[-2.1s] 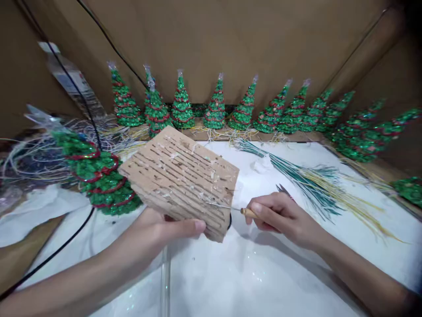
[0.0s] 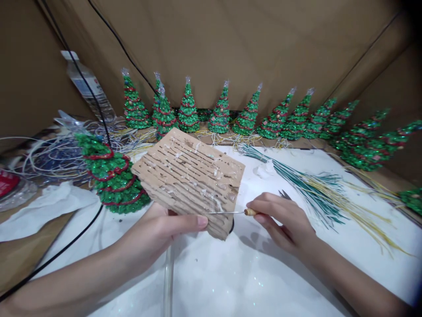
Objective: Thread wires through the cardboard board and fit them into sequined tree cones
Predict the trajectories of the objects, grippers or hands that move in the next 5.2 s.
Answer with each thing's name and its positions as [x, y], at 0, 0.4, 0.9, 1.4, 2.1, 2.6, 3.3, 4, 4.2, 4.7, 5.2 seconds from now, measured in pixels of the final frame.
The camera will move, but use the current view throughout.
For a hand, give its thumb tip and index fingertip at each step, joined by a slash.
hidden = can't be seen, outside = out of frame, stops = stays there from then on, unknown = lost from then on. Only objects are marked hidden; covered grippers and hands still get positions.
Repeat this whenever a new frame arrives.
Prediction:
corrugated cardboard board: [190, 180] [189, 179] [188, 180] [231, 185] [239, 199] stops
wooden-handled awl: [249, 212] [250, 211] [252, 208] [273, 201] [280, 205] [278, 205] stops
left hand: [213, 215]/[213, 184] [210, 211]/[208, 182] [213, 212]/[213, 196] [246, 215]/[239, 212] [251, 213]/[245, 200] [246, 205]/[244, 208] [244, 205]/[243, 209] [243, 205]/[244, 209] [244, 207]/[243, 209] [248, 202]/[245, 197] [248, 203]/[246, 206]
right hand: [256, 217]/[245, 211] [256, 215]/[245, 211] [258, 213]/[248, 211] [271, 201]/[274, 203] [276, 206]/[281, 208] [276, 205]/[280, 208] [275, 201]/[277, 211] [280, 198]/[282, 211] stops

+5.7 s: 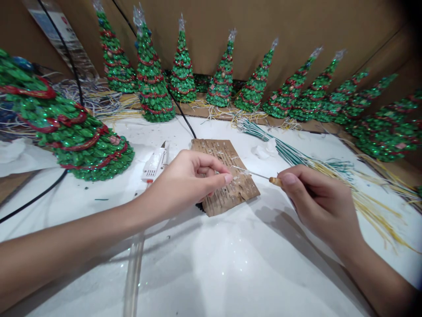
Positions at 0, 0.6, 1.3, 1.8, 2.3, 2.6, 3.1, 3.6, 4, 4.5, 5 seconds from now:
left hand: [234, 178]/[232, 183] [237, 176]/[233, 179] [237, 177]/[237, 177] [237, 164]/[238, 184] [241, 166]/[236, 188] [237, 170]/[235, 188] [239, 174]/[236, 179] [238, 172]/[234, 178] [239, 175]/[234, 179] [236, 173]/[233, 179] [237, 172]/[234, 180]
right hand: [281, 177]/[279, 190] [278, 180]/[277, 192] [281, 179]/[280, 191] [285, 175]/[283, 188] [282, 174]/[281, 188] [285, 175]/[285, 191] [281, 180]/[279, 192] [271, 189]/[279, 186] [272, 188]/[278, 188] [276, 186]/[276, 190] [279, 183]/[277, 191]

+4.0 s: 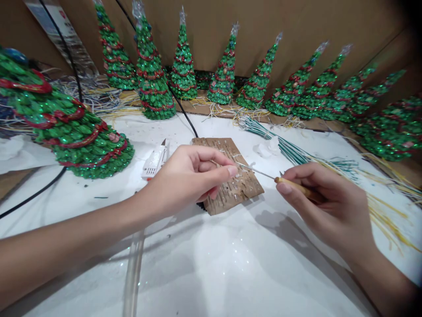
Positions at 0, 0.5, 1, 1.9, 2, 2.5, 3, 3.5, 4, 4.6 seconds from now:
wooden-handled awl: [280, 180] [280, 181] [280, 180] [282, 180] [282, 180] [280, 178] [281, 177] [285, 174] [276, 184] [272, 188]
left hand: [241, 173]/[235, 178] [238, 171]/[235, 178] [238, 170]/[235, 178] [239, 172]/[235, 177] [239, 170]/[235, 177] [239, 170]/[234, 177] [240, 173]/[234, 178] [237, 171]/[234, 178] [251, 178]/[247, 172] [249, 182]/[243, 189]
right hand: [275, 188]/[281, 187] [279, 185]/[279, 189] [282, 182]/[280, 190] [272, 189]/[284, 182] [273, 188]/[284, 185] [277, 185]/[280, 188] [280, 180]/[282, 190] [287, 176]/[288, 186] [273, 190]/[276, 193] [270, 193]/[273, 197]

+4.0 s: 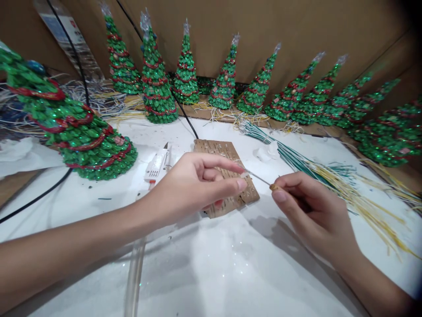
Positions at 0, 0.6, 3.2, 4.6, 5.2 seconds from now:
wooden-handled awl: [274, 188] [271, 192] hidden [246, 185] [253, 181]
left hand: [250, 182]/[247, 176] [248, 185]/[242, 192] unknown

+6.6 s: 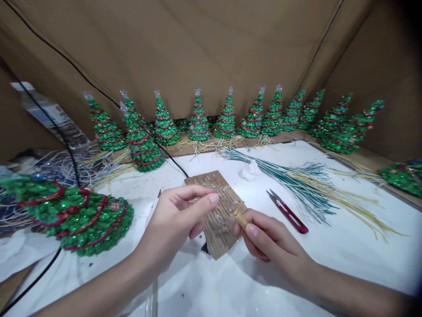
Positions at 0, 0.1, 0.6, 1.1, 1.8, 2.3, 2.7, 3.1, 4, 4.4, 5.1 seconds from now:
wooden-handled awl: [240, 218] [240, 219] [238, 224] [236, 229] [237, 231] [237, 232] [238, 233] [239, 233] [240, 219] [240, 221] [238, 222]
left hand: [220, 195]/[217, 202] [221, 195]/[219, 203] [224, 201]/[228, 208] [223, 207]/[226, 213] [226, 211]/[229, 212] [226, 210]/[229, 208] [226, 211]/[229, 208] [225, 209]/[230, 209] [222, 199]/[219, 206] [225, 203]/[220, 214] [221, 209]/[219, 219]
right hand: [245, 226]/[234, 238] [246, 226]/[234, 240] [243, 232]/[240, 253] [242, 237]/[238, 257] [242, 238]/[237, 259] [243, 238]/[238, 262] [245, 239]/[240, 263] [249, 236]/[247, 264] [247, 218]/[242, 245] [242, 226]/[243, 232] [240, 227]/[245, 238]

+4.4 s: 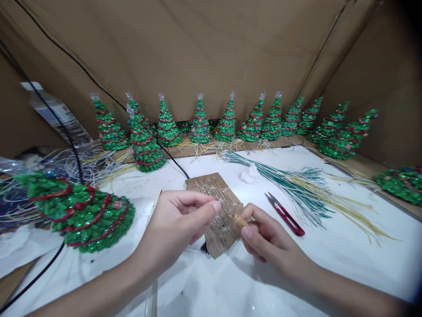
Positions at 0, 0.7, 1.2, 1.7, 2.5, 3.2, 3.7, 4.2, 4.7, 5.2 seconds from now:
wooden-handled awl: [239, 221] [237, 222] [237, 223] [239, 220] [229, 237] [230, 239] [234, 234] stops
left hand: [225, 203]/[221, 214] [221, 209]/[219, 218] [221, 207]/[221, 215] [220, 207]/[224, 203] [225, 223]/[229, 217] [223, 228]/[230, 228] [226, 211]/[224, 206] [222, 208]/[227, 211] [224, 212]/[233, 216] [224, 211]/[230, 215]
right hand: [241, 226]/[241, 232] [239, 227]/[244, 237] [242, 223]/[238, 243] [242, 226]/[241, 237] [225, 252]/[224, 254] [221, 253]/[216, 243] [237, 241]/[228, 261] [239, 242]/[230, 264] [238, 246]/[236, 265] [238, 244]/[241, 265]

